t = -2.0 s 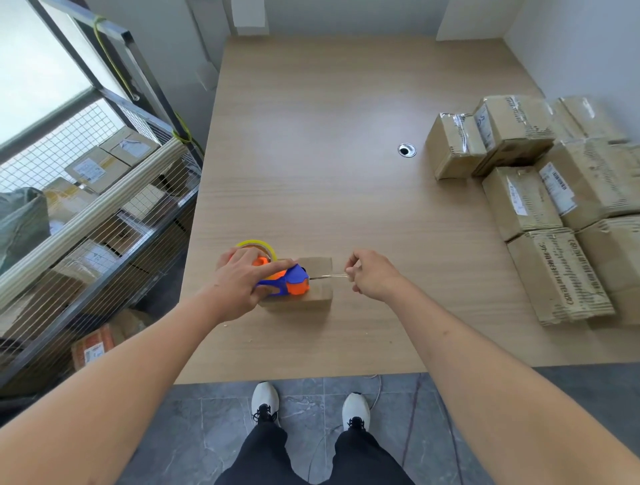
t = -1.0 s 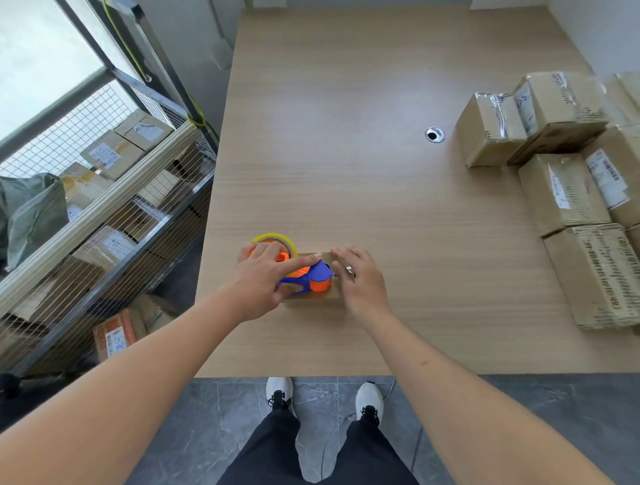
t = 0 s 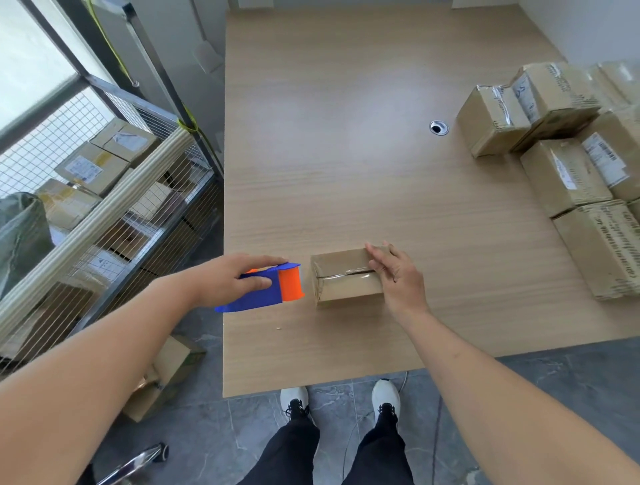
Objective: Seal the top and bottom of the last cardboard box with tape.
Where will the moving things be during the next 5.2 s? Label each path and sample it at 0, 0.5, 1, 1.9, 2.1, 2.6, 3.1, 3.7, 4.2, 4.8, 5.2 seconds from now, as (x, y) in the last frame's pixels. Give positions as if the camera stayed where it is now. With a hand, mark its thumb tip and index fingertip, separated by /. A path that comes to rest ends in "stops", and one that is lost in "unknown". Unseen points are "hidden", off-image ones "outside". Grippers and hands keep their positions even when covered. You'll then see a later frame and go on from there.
blue and orange tape dispenser: (264, 289) (271, 293) (273, 297) (264, 269) (280, 268) (333, 282) (340, 301) (289, 301) (296, 293) (313, 300) (313, 305)
small cardboard box: (347, 276) (349, 271) (350, 270) (350, 258) (350, 263) (354, 266) (354, 266) (354, 266) (354, 266) (352, 254) (352, 253)
left hand: (265, 278)/(282, 258) (278, 279)/(293, 262) (281, 276)/(292, 272) (262, 267)/(271, 234) (273, 273)/(284, 230) (322, 287)/(345, 243) (329, 287)/(363, 251) (291, 285)/(316, 264) (298, 277)/(323, 260) (314, 284)/(336, 266) (311, 293)/(331, 268)
right hand: (374, 264)/(370, 245) (319, 271)/(360, 245) (317, 273)/(359, 244) (332, 296)/(334, 237) (336, 269)/(331, 244) (369, 253)/(359, 250) (384, 271)/(381, 265) (388, 295)/(393, 289) (378, 293)/(384, 274) (373, 293)/(367, 275) (357, 277)/(366, 245)

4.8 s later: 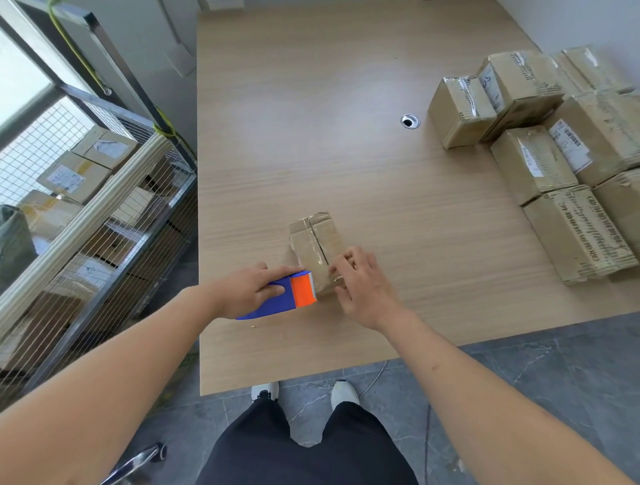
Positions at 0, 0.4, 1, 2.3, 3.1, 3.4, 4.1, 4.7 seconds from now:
blue and orange tape dispenser: (280, 298) (280, 303) (278, 308) (236, 283) (229, 302) (236, 312) (216, 327) (226, 310)
small cardboard box: (319, 251) (319, 250) (317, 249) (311, 253) (280, 266) stops
left hand: (281, 283)/(302, 264) (278, 292)/(297, 266) (281, 288)/(289, 273) (230, 291)/(244, 249) (219, 311)/(242, 270) (231, 309)/(252, 270) (213, 312)/(235, 283) (226, 294)/(243, 268)
right hand: (340, 288)/(334, 271) (323, 273)/(332, 242) (317, 274)/(329, 239) (284, 282)/(300, 252) (264, 283)/(262, 279) (274, 286)/(275, 286) (330, 287)/(329, 290) (312, 283)/(320, 262)

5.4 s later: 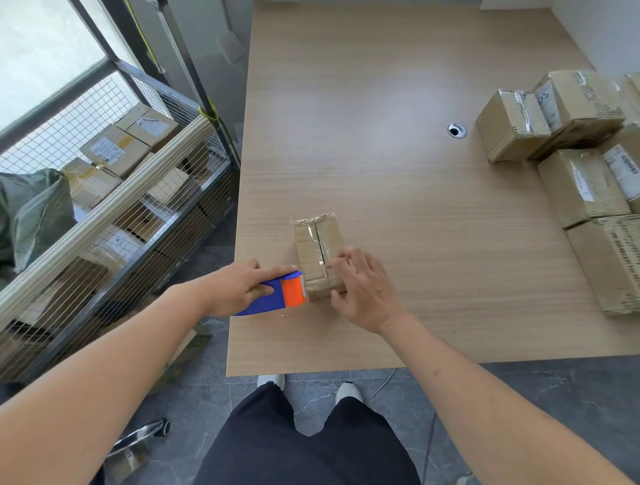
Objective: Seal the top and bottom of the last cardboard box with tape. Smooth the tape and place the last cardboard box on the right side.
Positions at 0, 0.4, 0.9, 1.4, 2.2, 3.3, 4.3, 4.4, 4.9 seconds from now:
blue and orange tape dispenser: (272, 296) (266, 307) (270, 313) (271, 303) (283, 284) (266, 301) stops
small cardboard box: (320, 255) (317, 252) (315, 254) (314, 254) (318, 253) (338, 270) (340, 275) (343, 275) (365, 287)
left hand: (272, 282)/(296, 260) (260, 298)/(283, 272) (272, 293)/(283, 274) (275, 293)/(273, 267) (290, 292)/(278, 261) (324, 306)/(325, 308) (309, 299)/(330, 294) (315, 300)/(332, 295) (353, 299)/(369, 298)
right hand: (335, 292)/(331, 265) (313, 289)/(308, 255) (307, 288)/(305, 255) (306, 287)/(305, 256) (305, 298)/(306, 255) (351, 307)/(349, 290) (362, 305)/(363, 286) (356, 308)/(367, 286) (378, 319)/(391, 271)

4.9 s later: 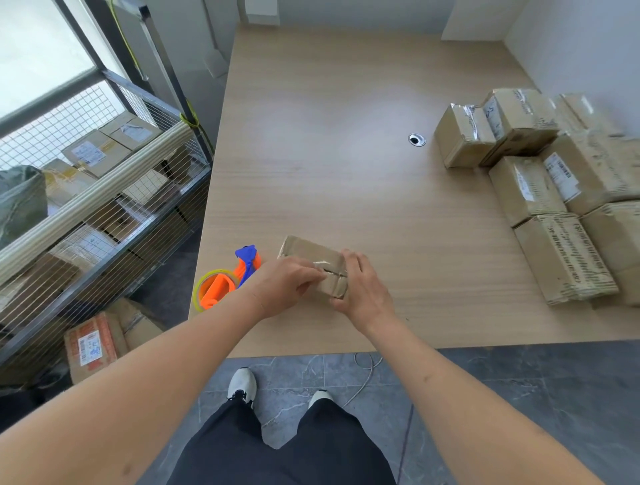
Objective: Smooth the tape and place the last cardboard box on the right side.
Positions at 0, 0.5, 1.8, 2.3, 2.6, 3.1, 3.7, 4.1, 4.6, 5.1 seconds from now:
small cardboard box: (315, 266) (308, 274) (297, 269) (293, 267) (294, 264) (293, 257) (281, 236) (260, 231) (535, 284) outside
left hand: (305, 279)/(320, 279) (289, 298)/(301, 274) (270, 307)/(277, 298) (267, 295)/(280, 290) (272, 301)/(285, 262) (257, 270)/(254, 241) (233, 236)/(232, 198) (206, 215)/(212, 159) (423, 222)/(437, 142) outside
right hand: (331, 301)/(343, 255) (348, 283)/(331, 242) (306, 304)/(296, 271) (322, 297)/(298, 270) (281, 303)/(311, 252) (273, 294)/(303, 244) (260, 250)/(294, 207) (223, 248)/(284, 193) (478, 294)/(587, 227) outside

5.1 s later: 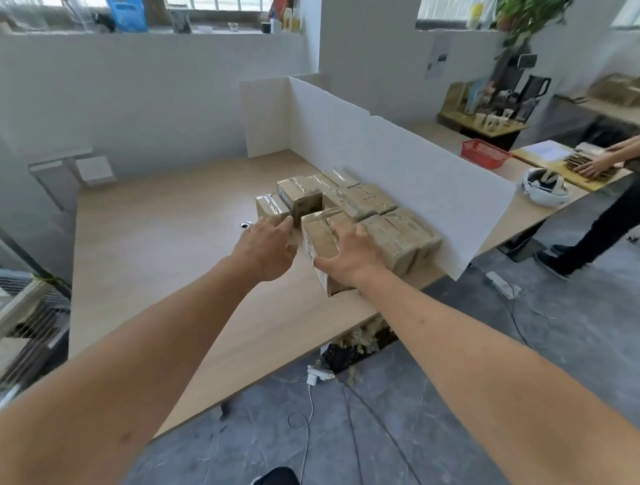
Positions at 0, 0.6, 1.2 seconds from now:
small cardboard box: (330, 248) (323, 215) (304, 212)
left hand: (294, 243)/(289, 220) (298, 218)/(291, 208) (285, 221)/(275, 215)
right hand: (315, 258)/(336, 225) (313, 221)/(324, 206) (297, 219)/(302, 207)

